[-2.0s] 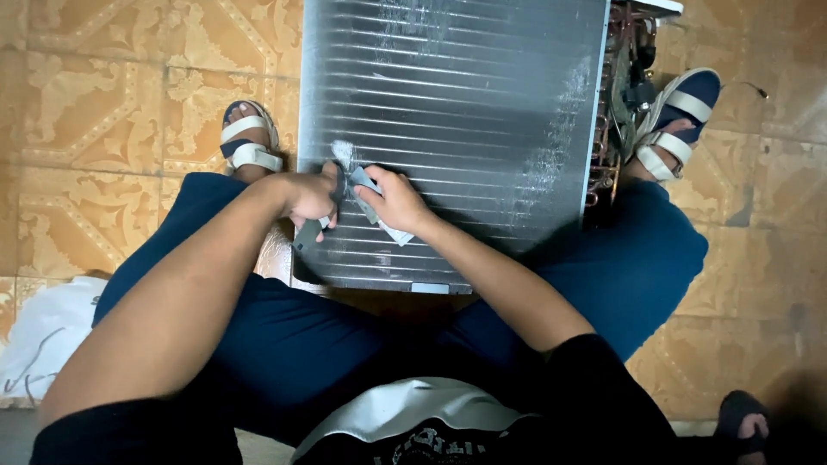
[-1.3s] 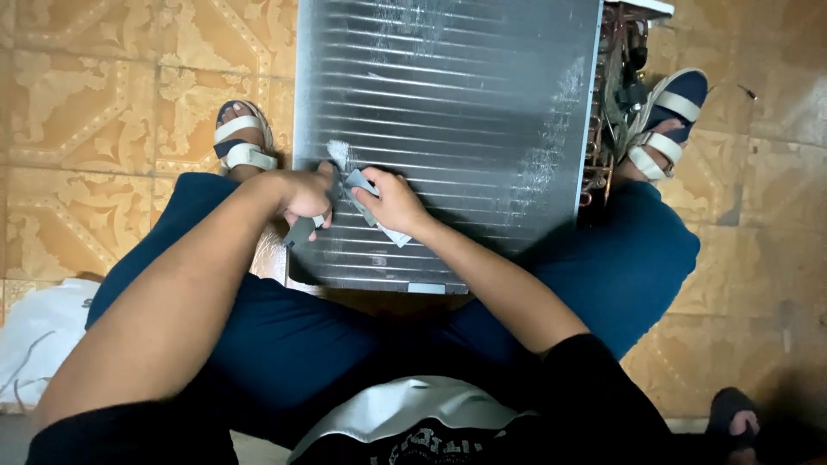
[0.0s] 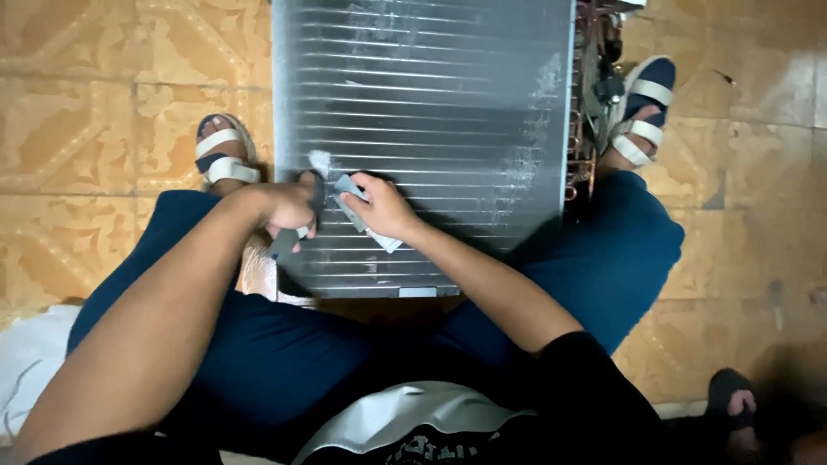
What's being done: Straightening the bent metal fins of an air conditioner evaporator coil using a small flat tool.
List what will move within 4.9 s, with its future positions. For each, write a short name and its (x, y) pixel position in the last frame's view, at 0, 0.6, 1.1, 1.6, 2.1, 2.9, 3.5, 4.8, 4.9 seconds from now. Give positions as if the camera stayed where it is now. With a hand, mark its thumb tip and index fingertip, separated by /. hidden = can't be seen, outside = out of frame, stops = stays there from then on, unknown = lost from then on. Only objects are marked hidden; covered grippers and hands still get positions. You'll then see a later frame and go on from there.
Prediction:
dark gray flat metal blade: (296, 226) (326, 208) (434, 217) (458, 215) (475, 203) (472, 185) (494, 182) (497, 205) (505, 208)
light gray flat metal plate: (368, 214) (477, 197) (516, 188) (529, 194) (529, 188) (543, 176) (545, 170) (559, 193) (558, 192)
left hand: (307, 234)/(304, 197) (337, 212)/(344, 179) (431, 224)/(440, 203) (438, 245)/(453, 219) (460, 214)/(467, 194) (456, 192)/(458, 194) (464, 213)/(485, 179) (499, 207)/(495, 203) (499, 207)/(498, 203)
right hand: (345, 199)/(344, 191) (474, 209)/(470, 189) (528, 201)/(525, 194) (532, 207)/(537, 201) (537, 200)/(542, 191) (560, 177)/(570, 178) (546, 185)/(566, 177) (561, 198)/(567, 187) (561, 197)/(566, 186)

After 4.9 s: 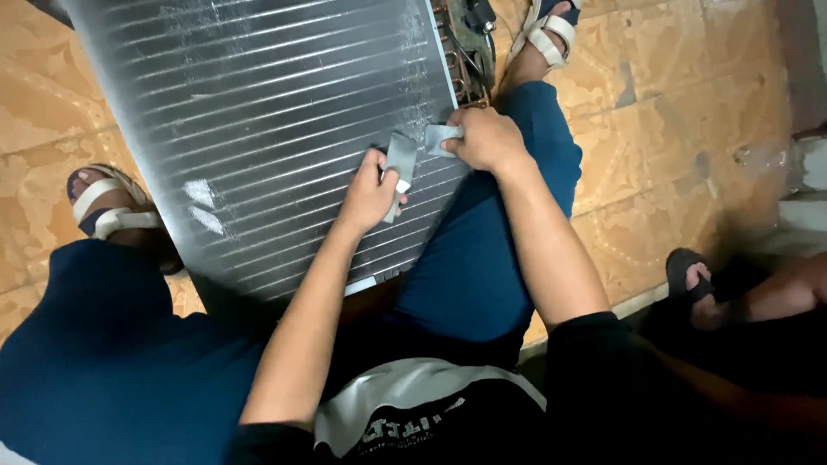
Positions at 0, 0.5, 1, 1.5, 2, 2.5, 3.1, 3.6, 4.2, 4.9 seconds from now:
dark gray flat metal blade: (398, 171) (390, 176) (385, 177) (208, 179) (156, 231) (150, 245) (162, 227) (172, 241) stops
light gray flat metal plate: (445, 139) (439, 141) (439, 134) (435, 136) (468, 142) (443, 155) (259, 199) (251, 211) stops
left hand: (391, 171)/(391, 168) (391, 173)/(387, 177) (386, 175)/(383, 177) (206, 192)/(195, 171) (136, 238)/(161, 244) (123, 250)/(143, 245) (168, 236)/(165, 223) (183, 233)/(187, 246) (180, 232)/(181, 228) (187, 228)/(190, 236)
right hand: (448, 143)/(452, 131) (440, 147)/(449, 133) (439, 140)/(450, 127) (439, 145)/(452, 128) (471, 150)/(487, 137) (446, 162)/(460, 148) (226, 194)/(236, 190) (217, 201)/(238, 205) (221, 205)/(243, 207) (224, 205)/(244, 207)

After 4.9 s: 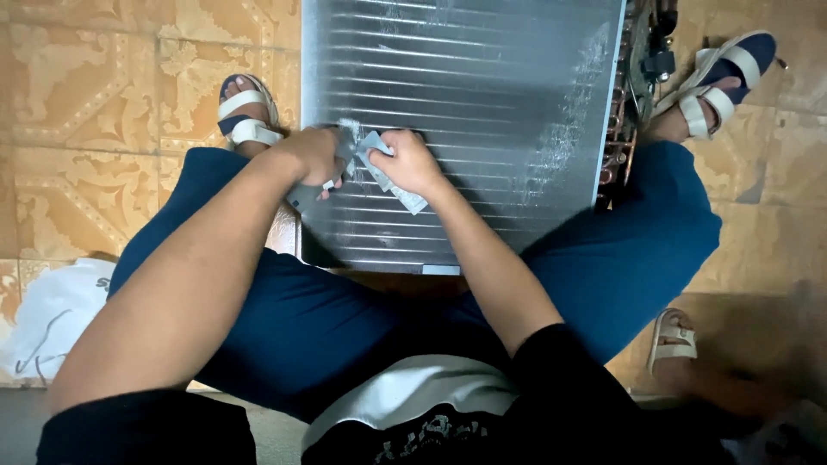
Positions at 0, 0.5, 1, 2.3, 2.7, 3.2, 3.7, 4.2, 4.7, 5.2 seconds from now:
dark gray flat metal blade: (323, 174) (337, 170) (329, 174) (332, 159) (334, 159) (334, 157) (333, 167) stops
left hand: (342, 163)/(337, 172) (345, 165)/(335, 181) (347, 165)/(341, 186) (339, 151)/(334, 143) (349, 160)/(340, 152) (349, 159)/(336, 166) (351, 159)/(342, 167) (358, 165)/(343, 175) (354, 163)/(345, 162) (353, 163)/(344, 161)

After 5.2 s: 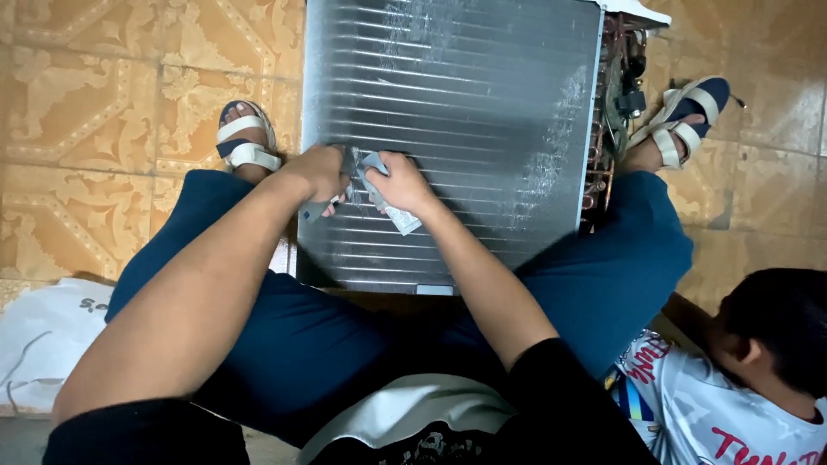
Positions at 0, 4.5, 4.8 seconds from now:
light gray flat metal plate: (389, 195) (434, 200) (434, 208)
left hand: (347, 189)/(338, 186) (161, 371)/(199, 353) (292, 327)/(328, 309)
right hand: (365, 174)/(375, 181) (413, 181)/(419, 179) (413, 189)/(419, 184)

